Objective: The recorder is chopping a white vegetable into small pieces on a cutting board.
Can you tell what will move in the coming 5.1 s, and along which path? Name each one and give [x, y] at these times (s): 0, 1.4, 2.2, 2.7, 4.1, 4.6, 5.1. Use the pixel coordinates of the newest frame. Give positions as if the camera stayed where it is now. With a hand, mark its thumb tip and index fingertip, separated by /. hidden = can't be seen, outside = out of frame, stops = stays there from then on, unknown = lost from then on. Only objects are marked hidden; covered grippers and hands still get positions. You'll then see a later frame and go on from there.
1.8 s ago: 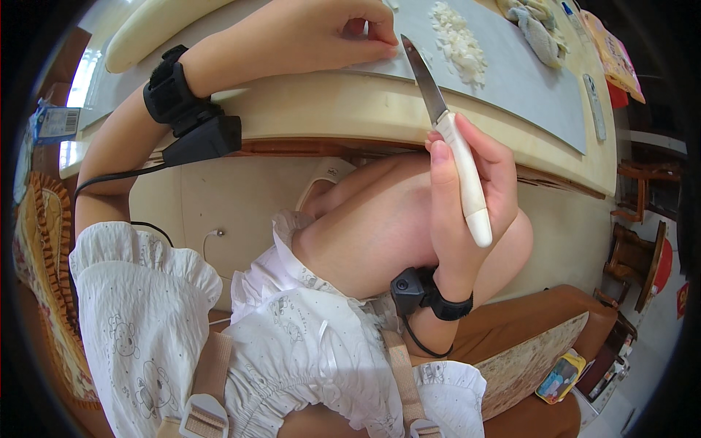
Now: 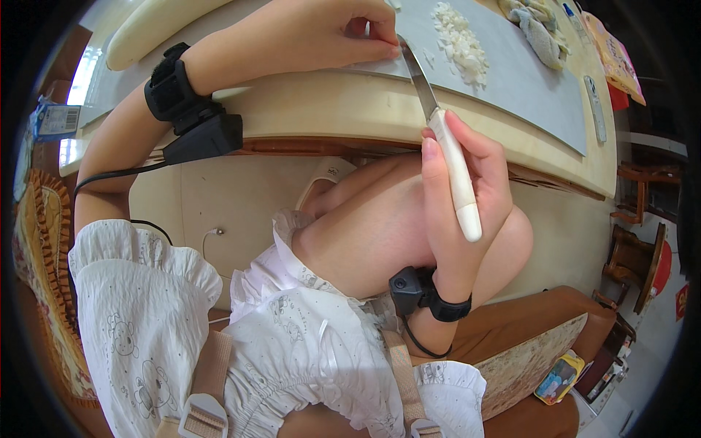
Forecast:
white-handled paring knife: [439, 126] [441, 124] [435, 108] [438, 69] [501, 87] [503, 121] [463, 105]
right hand: [425, 142]/[443, 117] [424, 145]/[439, 117] [430, 130]/[450, 92] [442, 90]/[444, 59] [516, 114]/[517, 99] [516, 145]/[509, 135] [484, 138]/[477, 97]

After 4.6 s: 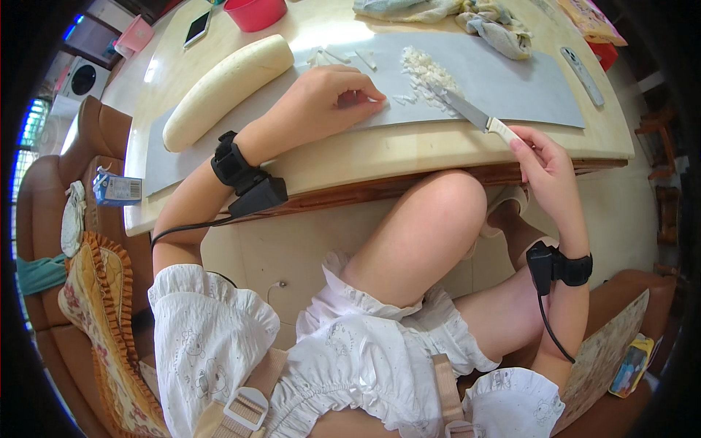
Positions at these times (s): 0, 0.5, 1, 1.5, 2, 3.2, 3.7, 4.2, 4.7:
white-handled paring knife: [493, 125] [443, 126] [450, 116] [450, 117] [430, 128] [431, 121] [425, 130] [409, 117] [415, 117]
right hand: [510, 142]/[504, 136] [470, 146]/[452, 115] [474, 132]/[461, 100] [463, 135]/[454, 104] [446, 146]/[427, 114] [448, 145]/[432, 111] [441, 149]/[421, 116] [434, 148]/[414, 113] [436, 141]/[418, 109]

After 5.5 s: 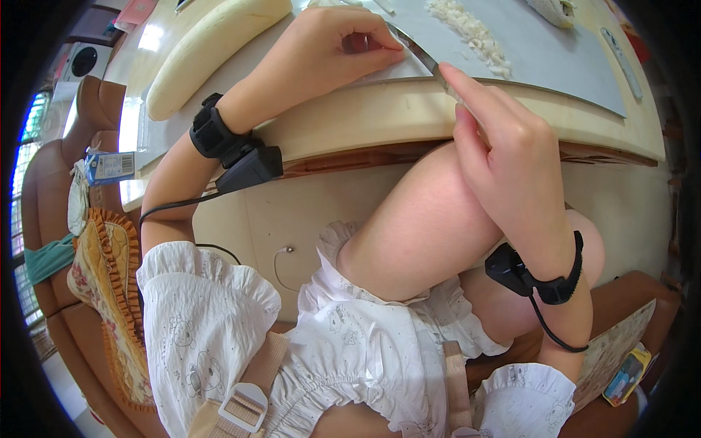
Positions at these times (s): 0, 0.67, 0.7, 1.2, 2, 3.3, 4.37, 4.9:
white-handled paring knife: [444, 79] [443, 81] [442, 83] [429, 71] [442, 82] [441, 79] stops

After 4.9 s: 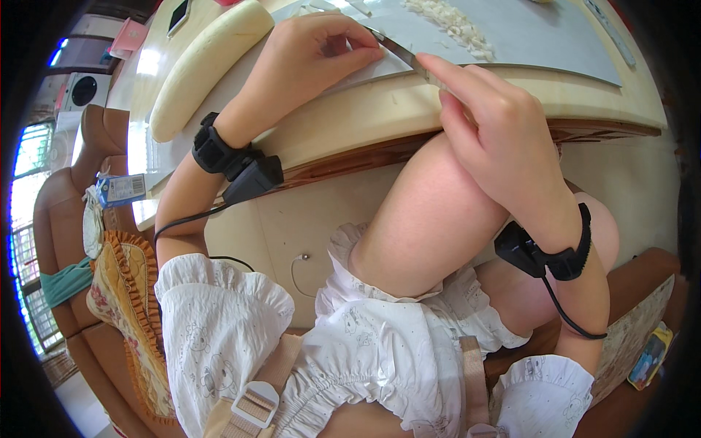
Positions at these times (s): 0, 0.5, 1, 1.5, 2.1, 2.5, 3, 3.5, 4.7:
white-handled paring knife: [422, 69] [410, 64] [426, 66] [424, 65] [411, 59] [421, 69] [419, 68] [418, 67] [408, 61]

